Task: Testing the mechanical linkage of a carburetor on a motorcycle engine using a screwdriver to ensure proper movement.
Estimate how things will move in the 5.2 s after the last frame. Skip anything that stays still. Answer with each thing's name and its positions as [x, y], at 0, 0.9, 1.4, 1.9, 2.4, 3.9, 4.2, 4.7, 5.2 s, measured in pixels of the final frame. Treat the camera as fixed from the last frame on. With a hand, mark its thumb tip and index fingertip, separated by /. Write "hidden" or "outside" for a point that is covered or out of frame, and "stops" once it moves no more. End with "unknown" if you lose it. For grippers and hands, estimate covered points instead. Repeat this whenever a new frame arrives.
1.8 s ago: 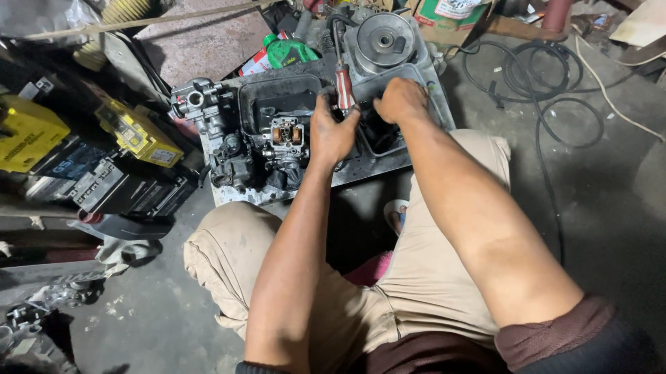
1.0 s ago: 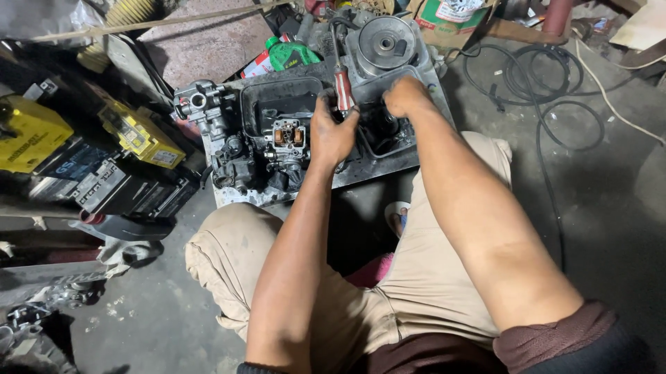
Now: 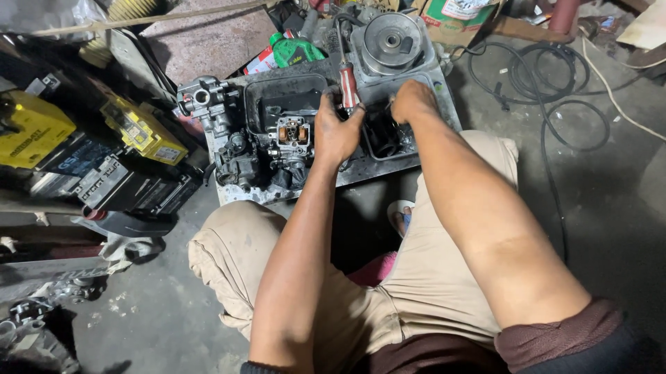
red-handled screwdriver: [346, 69] [344, 71] [343, 68] [344, 68] [342, 70] [355, 80] stops
left hand: [360, 103]/[341, 90] [360, 105]/[342, 92] [358, 108]/[340, 88] [361, 104]/[341, 89] [360, 106]/[340, 92] [367, 118]/[350, 103] stops
right hand: [399, 103]/[407, 103] [392, 91]/[386, 98] [381, 103]/[383, 96] [392, 104]/[400, 95] [380, 123]/[383, 116] [388, 145]/[399, 142] [395, 146]/[393, 144] [395, 141]/[389, 137] [386, 143]/[387, 140]

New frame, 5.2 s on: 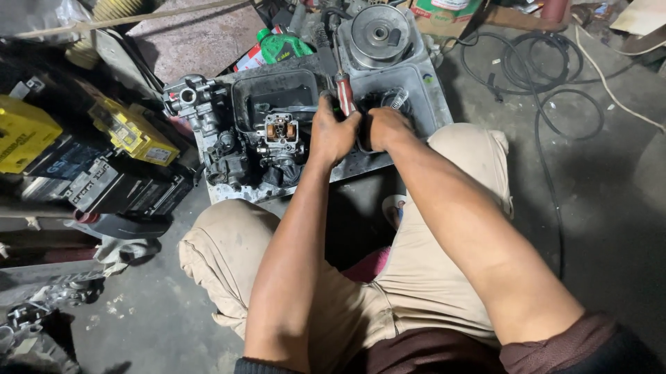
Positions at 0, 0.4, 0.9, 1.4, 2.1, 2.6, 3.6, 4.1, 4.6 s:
red-handled screwdriver: [341, 76] [344, 80] [342, 78] [341, 80] [327, 78] [319, 78] stops
left hand: [358, 116]/[339, 101] [360, 116]/[339, 100] [361, 116]/[340, 99] [359, 117]/[342, 103] [347, 104]/[332, 96] [353, 106]/[336, 95] [351, 106]/[334, 93] stops
right hand: [379, 139]/[381, 136] [399, 143]/[397, 133] [399, 141]/[395, 136] [399, 140]/[399, 129] [373, 133]/[368, 116] [368, 96]/[361, 90] [369, 97]/[361, 89] [368, 99]/[357, 87] [366, 95]/[358, 79]

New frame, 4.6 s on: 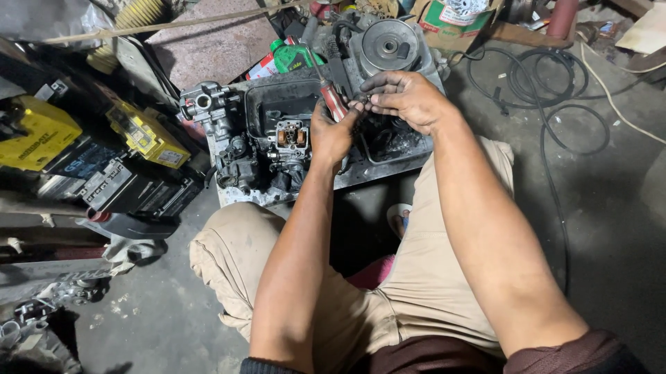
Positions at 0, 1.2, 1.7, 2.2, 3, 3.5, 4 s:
red-handled screwdriver: [325, 84] [321, 83] [257, 68] [225, 97] stops
left hand: [357, 107]/[341, 103] [357, 106]/[343, 97] [295, 96]/[272, 94] [248, 122]/[228, 118] stops
right hand: [373, 101]/[366, 85] [371, 94]/[364, 84] [332, 113]/[324, 91] [305, 128]/[292, 96] [299, 126]/[277, 104] [298, 125]/[289, 121] [296, 127]/[291, 121]

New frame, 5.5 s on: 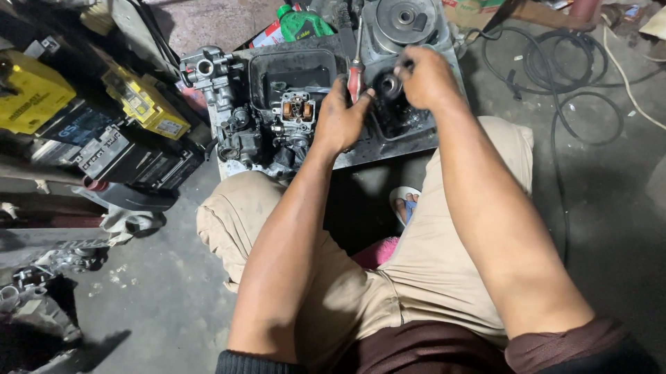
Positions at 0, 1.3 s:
right hand: [403, 73]/[402, 68] [403, 98]/[394, 82]

